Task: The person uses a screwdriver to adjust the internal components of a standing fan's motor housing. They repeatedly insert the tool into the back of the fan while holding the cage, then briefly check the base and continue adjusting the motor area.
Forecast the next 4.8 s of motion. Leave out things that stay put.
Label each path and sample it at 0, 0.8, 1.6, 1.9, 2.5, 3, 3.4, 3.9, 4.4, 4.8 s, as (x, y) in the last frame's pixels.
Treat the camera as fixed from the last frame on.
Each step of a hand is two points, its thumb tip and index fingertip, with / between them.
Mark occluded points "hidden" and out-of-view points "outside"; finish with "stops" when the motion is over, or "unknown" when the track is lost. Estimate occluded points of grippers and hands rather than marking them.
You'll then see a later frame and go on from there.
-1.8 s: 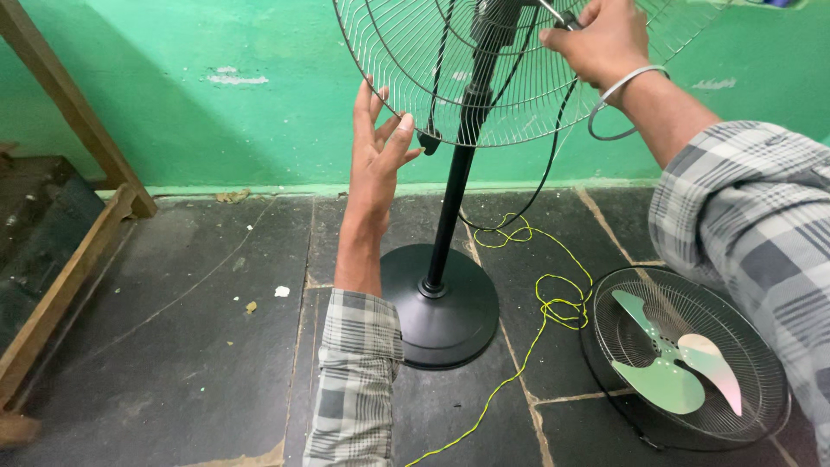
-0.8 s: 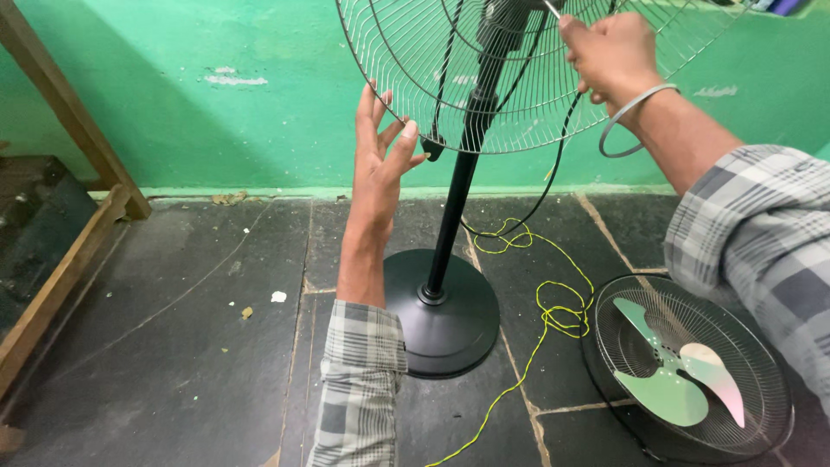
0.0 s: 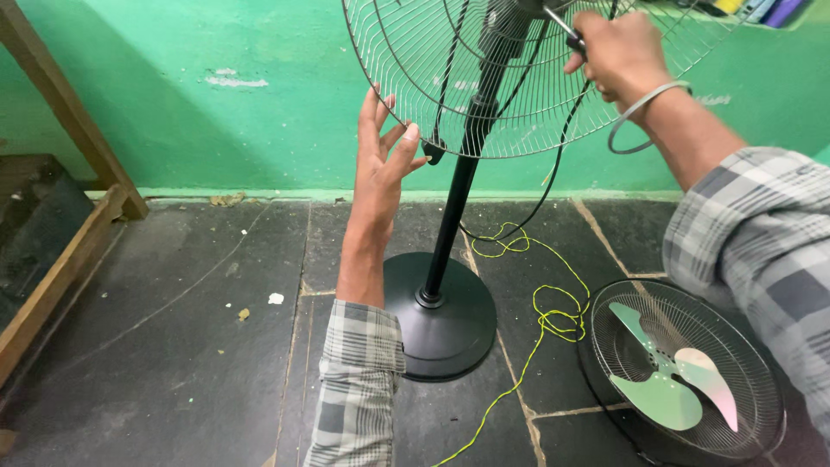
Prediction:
black-handled screwdriver: (575, 40) (572, 44) (572, 39) (566, 39) (572, 38) (567, 48) (565, 49) (568, 51) (564, 56) (552, 71)
left hand: (413, 132)/(371, 87) (415, 133)/(374, 88) (417, 128)/(373, 87) (415, 127)/(373, 88) (415, 130)/(372, 87) (415, 130)/(374, 89) (415, 128)/(373, 89) (420, 133)/(374, 92) (397, 134)/(361, 111) (467, 135)/(447, 121)
right hand: (573, 25)/(583, 59) (573, 19)/(571, 59) (576, 25)/(565, 44) (570, 29)/(560, 46) (578, 26)/(565, 43) (577, 27)/(558, 62) (561, 25)/(567, 58) (566, 24)/(561, 66) (554, 34)/(559, 65) (558, 31)/(534, 76)

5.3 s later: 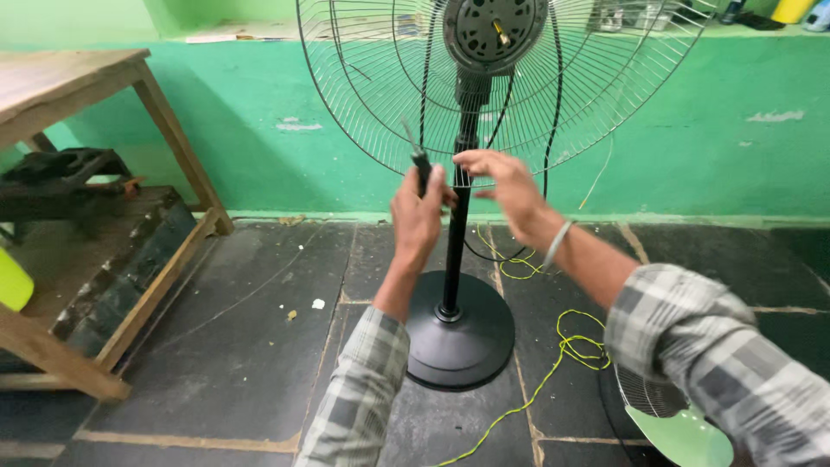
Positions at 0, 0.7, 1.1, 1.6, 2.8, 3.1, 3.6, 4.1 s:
black-handled screwdriver: (420, 160) (358, 158) (335, 137) (322, 140) (325, 151) (328, 153) stops
left hand: (437, 163)/(440, 176) (372, 166)/(367, 152) (345, 144)/(349, 132) (332, 144)/(338, 129) (336, 155)/(354, 152) (339, 155)/(355, 159) stops
right hand: (475, 162)/(458, 164) (496, 78)/(507, 70) (485, 67)/(498, 70) (488, 73)/(495, 76) (491, 68)/(500, 71) stops

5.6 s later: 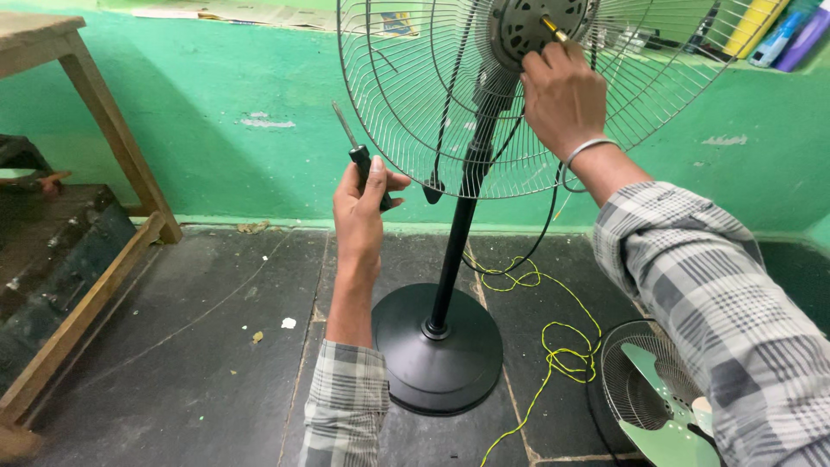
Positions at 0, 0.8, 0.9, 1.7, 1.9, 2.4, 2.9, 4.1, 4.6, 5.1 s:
black-handled screwdriver: (359, 154) (362, 164) (361, 164) (362, 160) (363, 160) (373, 162) (370, 166) (377, 164) (368, 163) (375, 160)
left hand: (375, 160)/(390, 173) (377, 168)/(389, 181) (377, 169)/(388, 182) (377, 164)/(390, 180) (377, 165)/(389, 180) (388, 166)/(399, 182) (385, 171)/(395, 186) (393, 169)/(402, 183) (384, 168)/(396, 183) (390, 165)/(402, 179)

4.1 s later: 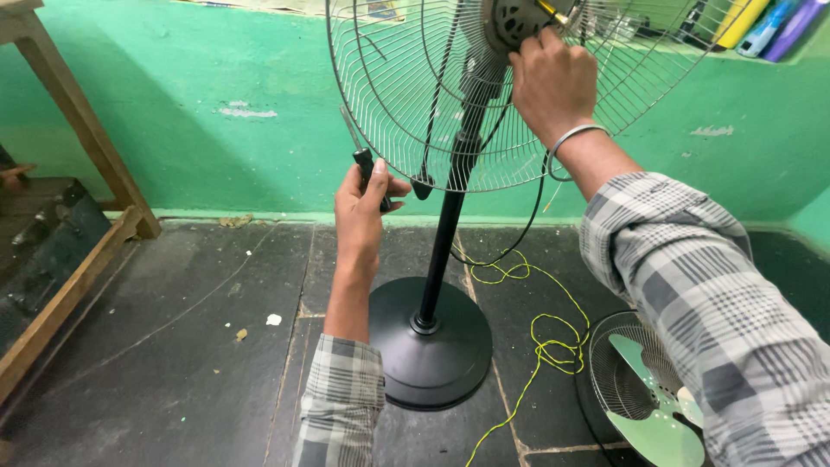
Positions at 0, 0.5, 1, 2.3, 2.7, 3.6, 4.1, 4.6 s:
right hand: (510, 59)/(530, 61) (519, 63)/(529, 50) (514, 59)/(533, 61) (519, 54)/(537, 63) (525, 51)/(525, 68) (527, 43)/(526, 66) (530, 46)/(529, 64) (535, 51)/(532, 69)

